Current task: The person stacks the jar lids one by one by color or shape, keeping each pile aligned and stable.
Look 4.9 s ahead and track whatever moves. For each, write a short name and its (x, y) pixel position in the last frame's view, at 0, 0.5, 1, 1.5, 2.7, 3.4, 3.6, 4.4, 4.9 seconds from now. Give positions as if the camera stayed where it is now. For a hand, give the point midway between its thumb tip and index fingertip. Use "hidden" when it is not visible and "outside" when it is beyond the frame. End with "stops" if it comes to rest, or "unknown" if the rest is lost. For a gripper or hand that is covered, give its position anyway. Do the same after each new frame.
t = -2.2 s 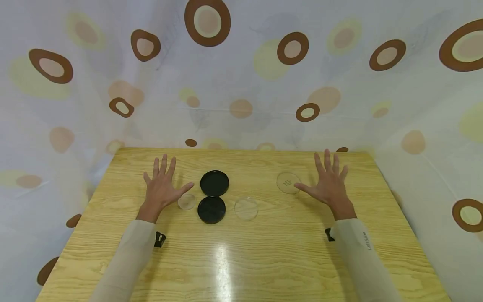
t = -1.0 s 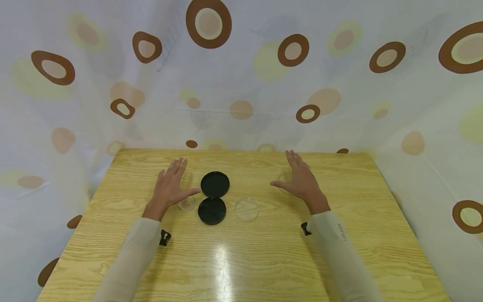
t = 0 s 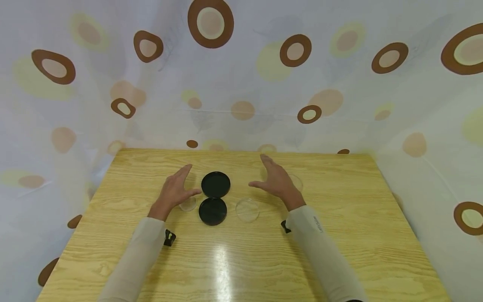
large black jar lid: (216, 185) (216, 185) (216, 185) (216, 185) (216, 184) (216, 181) (216, 180) (221, 185) (223, 193)
left hand: (204, 177) (206, 178) (208, 180) (209, 182) (213, 184) (213, 181) (214, 180) (217, 185) (219, 193)
right hand: (260, 168) (253, 172) (246, 175) (240, 178) (233, 183) (232, 180) (234, 180) (237, 184) (239, 191)

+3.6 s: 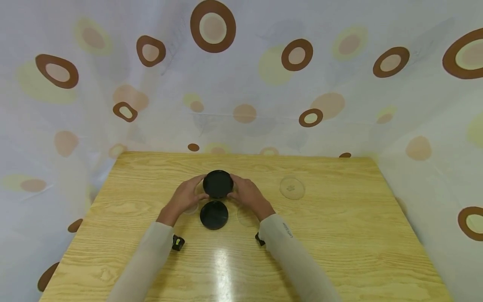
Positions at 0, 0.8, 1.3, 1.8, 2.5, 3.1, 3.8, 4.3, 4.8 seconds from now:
large black jar lid: (218, 184) (222, 189) (224, 197) (226, 207) (228, 220) (230, 231) (232, 243) stops
left hand: (216, 184) (218, 189) (221, 197) (222, 206) (222, 218) (225, 228) (228, 240) stops
right hand: (235, 183) (239, 188) (241, 195) (242, 204) (243, 216) (246, 226) (247, 238) stops

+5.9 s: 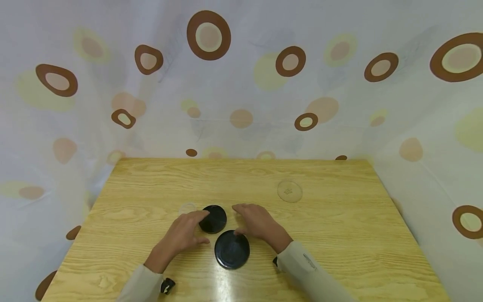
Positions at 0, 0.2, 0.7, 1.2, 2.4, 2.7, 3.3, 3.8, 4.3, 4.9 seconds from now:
smaller black jar lid: (214, 219) (214, 219) (214, 219) (212, 219) (214, 216) (215, 214) (220, 214) (225, 221) (228, 229) (230, 239)
left hand: (217, 224) (214, 220) (214, 216) (215, 219) (216, 216) (216, 212) (221, 213) (226, 219) (229, 226) (230, 237)
right hand: (239, 218) (237, 214) (234, 209) (232, 213) (229, 213) (230, 210) (234, 210) (239, 216) (242, 224) (245, 234)

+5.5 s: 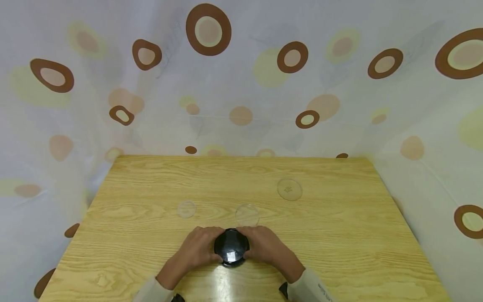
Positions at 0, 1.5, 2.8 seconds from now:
left hand: (231, 243) (235, 236) (251, 204)
right hand: (245, 239) (255, 236) (302, 211)

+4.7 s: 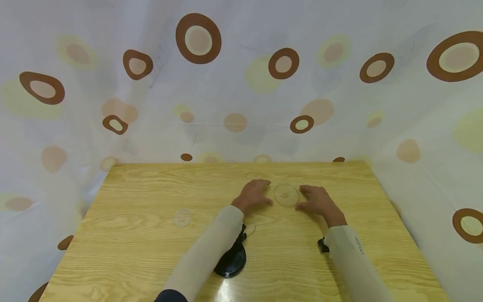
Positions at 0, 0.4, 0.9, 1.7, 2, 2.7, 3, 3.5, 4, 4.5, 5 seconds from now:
large clear plastic lid: (286, 195) (286, 195) (286, 195) (289, 196) (289, 197) (287, 202) (287, 204) (282, 210) (280, 218) (279, 228) (277, 237)
left hand: (276, 191) (281, 192) (284, 192) (286, 193) (285, 194) (284, 197) (284, 199) (280, 205) (276, 214) (274, 222) (273, 231)

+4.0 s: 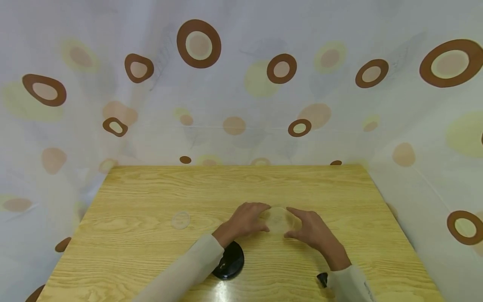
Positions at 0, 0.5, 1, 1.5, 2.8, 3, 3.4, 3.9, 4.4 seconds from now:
large clear plastic lid: (278, 221) (277, 230) (276, 239) (276, 246) (274, 254) stops
left hand: (274, 216) (273, 225) (271, 234) (271, 241) (268, 256) (268, 256) (269, 245) (262, 235) (256, 227)
right hand: (289, 218) (287, 227) (286, 237) (286, 244) (286, 255) (286, 254) (285, 248) (280, 238) (269, 227)

